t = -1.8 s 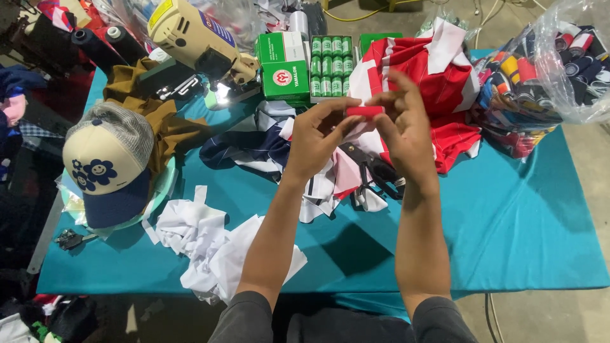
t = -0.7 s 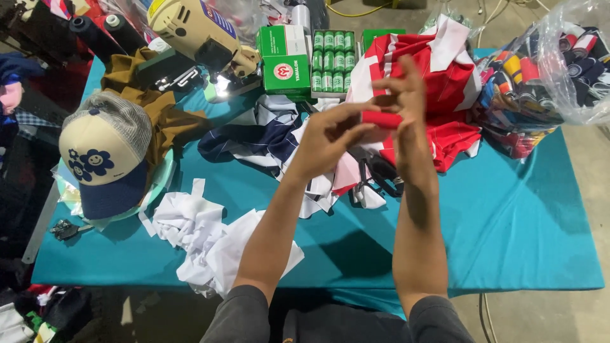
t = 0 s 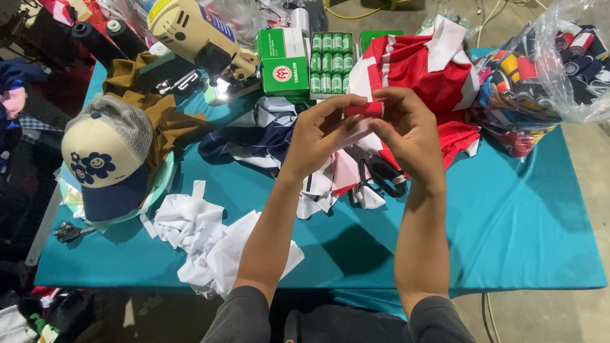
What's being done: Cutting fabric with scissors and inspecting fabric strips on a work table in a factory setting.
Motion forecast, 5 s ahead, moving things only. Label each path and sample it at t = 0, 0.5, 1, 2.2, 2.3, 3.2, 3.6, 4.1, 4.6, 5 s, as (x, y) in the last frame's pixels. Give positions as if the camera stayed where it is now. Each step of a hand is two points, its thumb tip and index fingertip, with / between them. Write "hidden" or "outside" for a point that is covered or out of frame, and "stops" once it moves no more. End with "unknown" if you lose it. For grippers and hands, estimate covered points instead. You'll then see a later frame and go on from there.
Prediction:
red thread spool: (364, 111) (368, 119) (361, 111) (358, 115) (366, 123) (362, 112) (357, 111) (367, 122) (361, 103) (362, 103)
left hand: (360, 121)/(364, 97) (369, 131)/(373, 112) (360, 124)/(361, 96) (360, 123)/(362, 107) (369, 137)/(372, 115) (360, 125)/(362, 102) (356, 119)/(361, 95) (367, 134)/(369, 112) (354, 114)/(337, 64) (357, 114)/(348, 69)
right hand: (372, 117)/(374, 94) (401, 116)/(392, 55) (371, 119)/(370, 101) (403, 106)/(401, 66) (413, 114)/(401, 55) (389, 115)/(385, 63) (371, 108)/(364, 101) (393, 116)/(387, 65) (371, 107)/(368, 99) (371, 109)/(369, 96)

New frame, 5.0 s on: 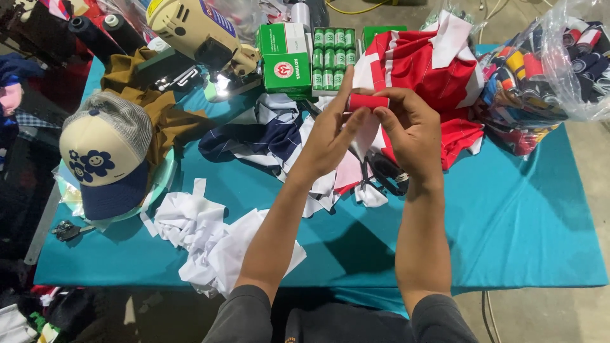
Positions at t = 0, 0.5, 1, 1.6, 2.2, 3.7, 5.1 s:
red thread spool: (368, 102) (359, 107) (367, 116) (355, 111) (365, 118) (368, 99) (365, 102)
left hand: (363, 114)/(353, 67) (358, 122)/(361, 90) (360, 127)/(372, 107) (356, 121)/(356, 95) (366, 125)/(371, 108) (361, 109)/(357, 78) (365, 119)/(361, 93)
right hand: (377, 108)/(375, 95) (375, 111)/(372, 95) (405, 109)/(381, 63) (363, 119)/(370, 91) (403, 115)/(383, 62) (377, 101)/(378, 90) (375, 104)/(391, 80)

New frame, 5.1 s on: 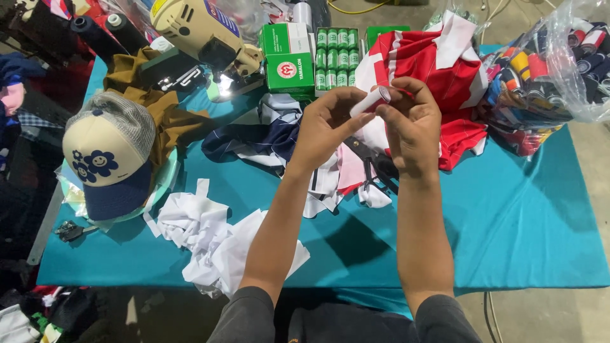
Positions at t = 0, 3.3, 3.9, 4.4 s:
red thread spool: (370, 102) outside stops
large black tailor's scissors: (376, 163) (376, 163) (364, 148) (380, 138)
red fabric with white stripes: (435, 81) (435, 81) (435, 81) (444, 105)
left hand: (371, 119)/(366, 92) (359, 123)/(342, 107) (330, 147)/(315, 128) (369, 139)/(359, 148)

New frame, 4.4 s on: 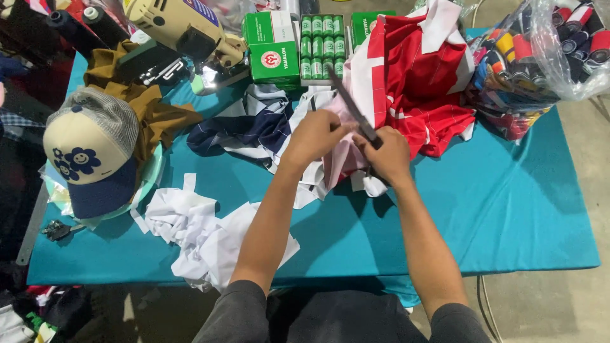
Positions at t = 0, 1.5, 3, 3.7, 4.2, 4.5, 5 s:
large black tailor's scissors: (364, 124) (450, 181) (456, 228) stops
red fabric with white stripes: (412, 81) (369, 93) (374, 90) (365, 100) (352, 108) (340, 104) (361, 98)
left hand: (353, 125)/(344, 135) (299, 101)/(292, 103) (290, 60)/(296, 62) (310, 137)/(301, 134) (252, 109)/(252, 114) (233, 114)/(228, 107) (269, 95)/(260, 104)
right hand: (356, 140)/(371, 145) (438, 185)/(460, 186) (359, 160)/(380, 140) (381, 156)/(396, 131) (360, 195)/(368, 170) (405, 151)/(398, 145) (460, 113)/(448, 108)

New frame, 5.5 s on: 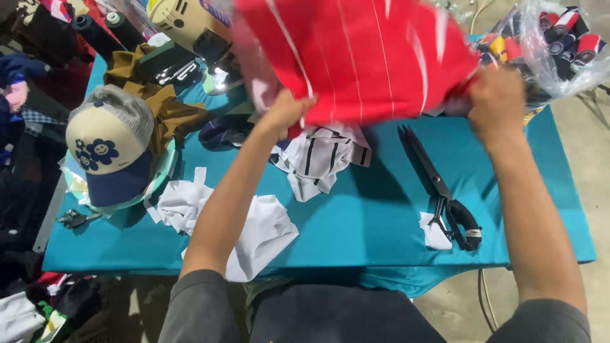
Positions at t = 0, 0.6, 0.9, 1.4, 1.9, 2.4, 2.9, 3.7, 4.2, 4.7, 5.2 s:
large black tailor's scissors: (442, 192) (442, 192) (442, 192) (442, 192) (431, 186) (417, 187) (369, 202) (340, 202) (338, 191) (332, 139) (326, 120)
red fabric with white stripes: (357, 57) (382, 98) (377, 98) (373, 101) (372, 99) (387, 89) (381, 89) (382, 89) (385, 91) (381, 92) (377, 86)
left hand: (319, 93)/(308, 96) (312, 107)/(333, 109) (322, 129)/(323, 117) (312, 131)/(317, 113) (315, 124)/(325, 127) (321, 75)/(323, 68) (344, 103)/(344, 91) (345, 78)/(337, 74) (349, 79)/(332, 66) (329, 69)/(321, 53) (311, 71)/(308, 54)
right hand: (478, 82)/(479, 74) (385, 162)/(389, 135) (400, 149)/(382, 133) (378, 171)/(379, 137) (432, 226)/(450, 227) (450, 212)/(440, 210) (403, 261)/(368, 250) (343, 270)/(336, 244) (346, 250)/(333, 225) (330, 194)/(331, 178) (333, 182)/(333, 178)

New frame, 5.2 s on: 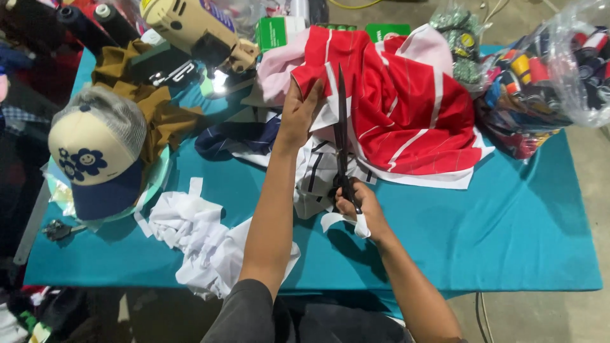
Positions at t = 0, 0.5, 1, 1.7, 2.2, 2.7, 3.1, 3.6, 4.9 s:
large black tailor's scissors: (342, 155) (347, 158) (347, 158) (348, 161) (350, 162) (348, 182) (386, 223) (373, 241) (357, 238)
red fabric with white stripes: (391, 103) (394, 102) (394, 103) (393, 104) (394, 103) (389, 103) (407, 100) (387, 96) (381, 100)
left hand: (320, 84)/(316, 65) (328, 86)/(327, 69) (324, 82)/(324, 70) (324, 83)/(324, 69) (339, 96)/(333, 67) (321, 94)/(320, 103) (347, 11)/(356, 18) (346, 121)/(355, 122) (348, 125)/(347, 103)
right hand: (337, 200)/(337, 195) (338, 209)/(340, 199) (335, 206)/(342, 201) (332, 202)/(342, 200) (338, 207)/(344, 203) (354, 226)/(345, 225) (403, 273)/(381, 261) (381, 286)/(368, 279) (366, 285)/(350, 275)

